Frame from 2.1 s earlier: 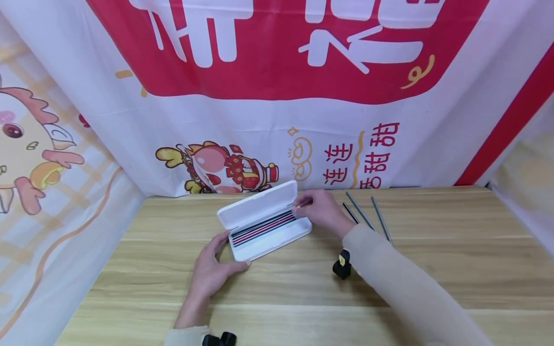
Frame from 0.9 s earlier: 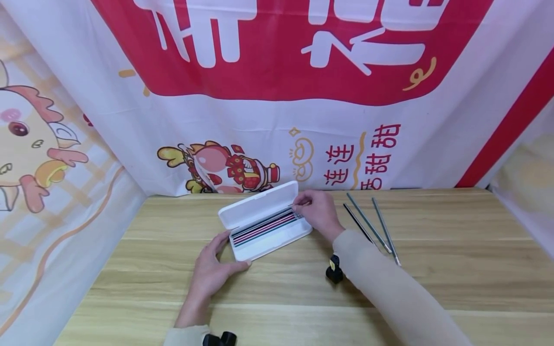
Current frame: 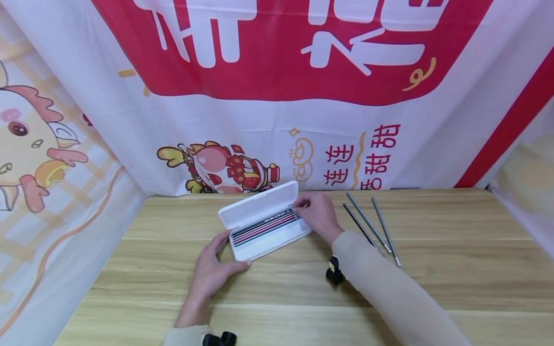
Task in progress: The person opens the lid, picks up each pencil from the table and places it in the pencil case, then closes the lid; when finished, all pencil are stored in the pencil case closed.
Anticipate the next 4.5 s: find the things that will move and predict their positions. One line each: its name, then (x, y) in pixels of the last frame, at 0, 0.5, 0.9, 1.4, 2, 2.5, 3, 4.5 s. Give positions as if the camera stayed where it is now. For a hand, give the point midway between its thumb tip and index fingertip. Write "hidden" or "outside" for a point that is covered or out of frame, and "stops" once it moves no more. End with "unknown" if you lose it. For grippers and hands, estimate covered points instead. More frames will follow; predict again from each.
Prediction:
teal pencil: (386, 231) (386, 231) (386, 231) (386, 231) (386, 231) (386, 231) (386, 231) (415, 240)
right hand: (289, 206) (286, 207) (287, 208) (307, 204) (360, 220) (389, 243) (394, 250) (399, 254)

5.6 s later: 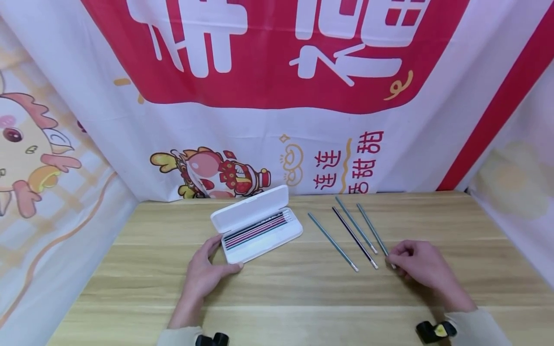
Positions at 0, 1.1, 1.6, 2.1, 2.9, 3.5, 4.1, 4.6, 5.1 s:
teal pencil: (376, 235) (380, 224) (357, 221) (309, 219) (259, 232) stops
right hand: (385, 256) (391, 243) (374, 242) (336, 221) (286, 214) (281, 218) (281, 218) (307, 215) (341, 229)

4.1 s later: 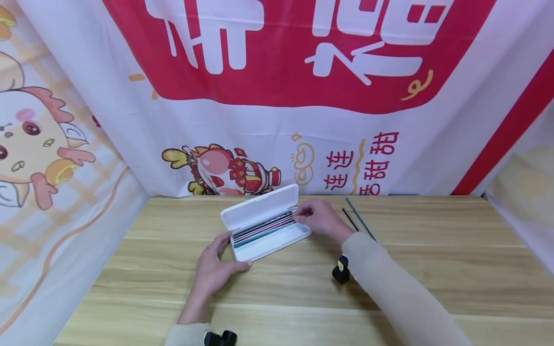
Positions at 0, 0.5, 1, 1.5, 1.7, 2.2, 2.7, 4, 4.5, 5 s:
teal pencil: (362, 219) (362, 219) (362, 219) (362, 219) (362, 219) (362, 219) (376, 226) (379, 228) (387, 229) (387, 229)
right hand: (291, 217) (317, 215) (352, 231) (375, 246) (380, 248) (381, 248) (381, 246) (380, 251) (383, 247) (385, 245)

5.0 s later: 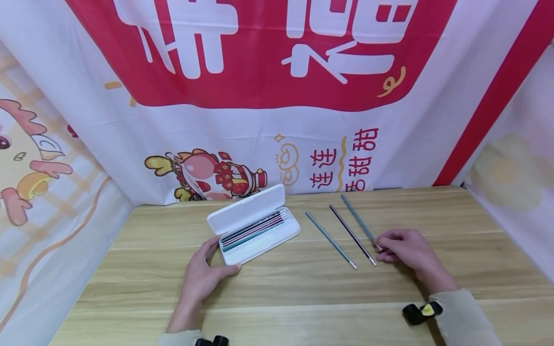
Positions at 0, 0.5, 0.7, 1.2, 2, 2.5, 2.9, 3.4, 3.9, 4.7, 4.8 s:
teal pencil: (360, 222) (361, 221) (362, 220) (363, 206) (303, 220) (261, 226) (254, 232) stops
right hand: (371, 239) (372, 239) (372, 238) (375, 229) (329, 221) (289, 210) (276, 214) (277, 216) (276, 216) (309, 207) (314, 209)

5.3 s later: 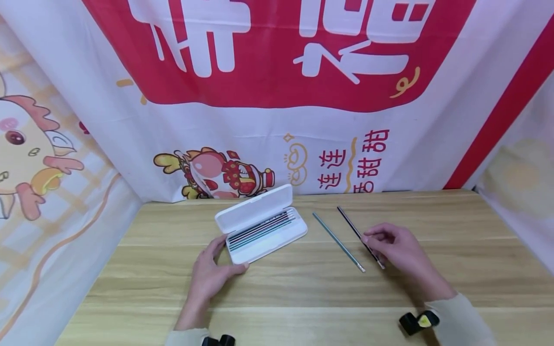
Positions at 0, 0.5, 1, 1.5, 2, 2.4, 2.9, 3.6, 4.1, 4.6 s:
dark striped pencil: (359, 235) (359, 235) (366, 237) (369, 234) (370, 234) (370, 234) (368, 235) (370, 233) (372, 229) (375, 222)
right hand: (358, 236) (366, 244) (366, 249) (370, 256) (371, 257) (371, 258) (371, 259) (372, 256) (374, 247) (377, 242)

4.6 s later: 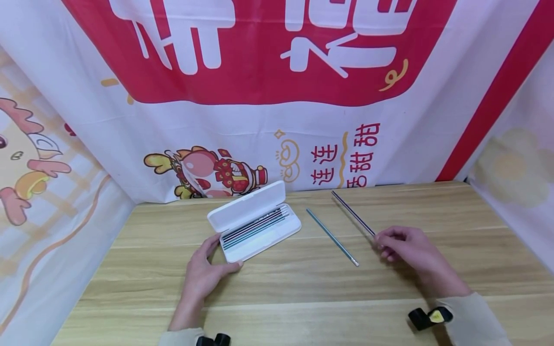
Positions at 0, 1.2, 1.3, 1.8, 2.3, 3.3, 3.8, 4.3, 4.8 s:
dark striped pencil: (356, 216) (295, 219) (286, 217) (256, 224) stops
right hand: (370, 237) (325, 216) (315, 212) (280, 207) (277, 211) (275, 213) (276, 211) (304, 209) (334, 229)

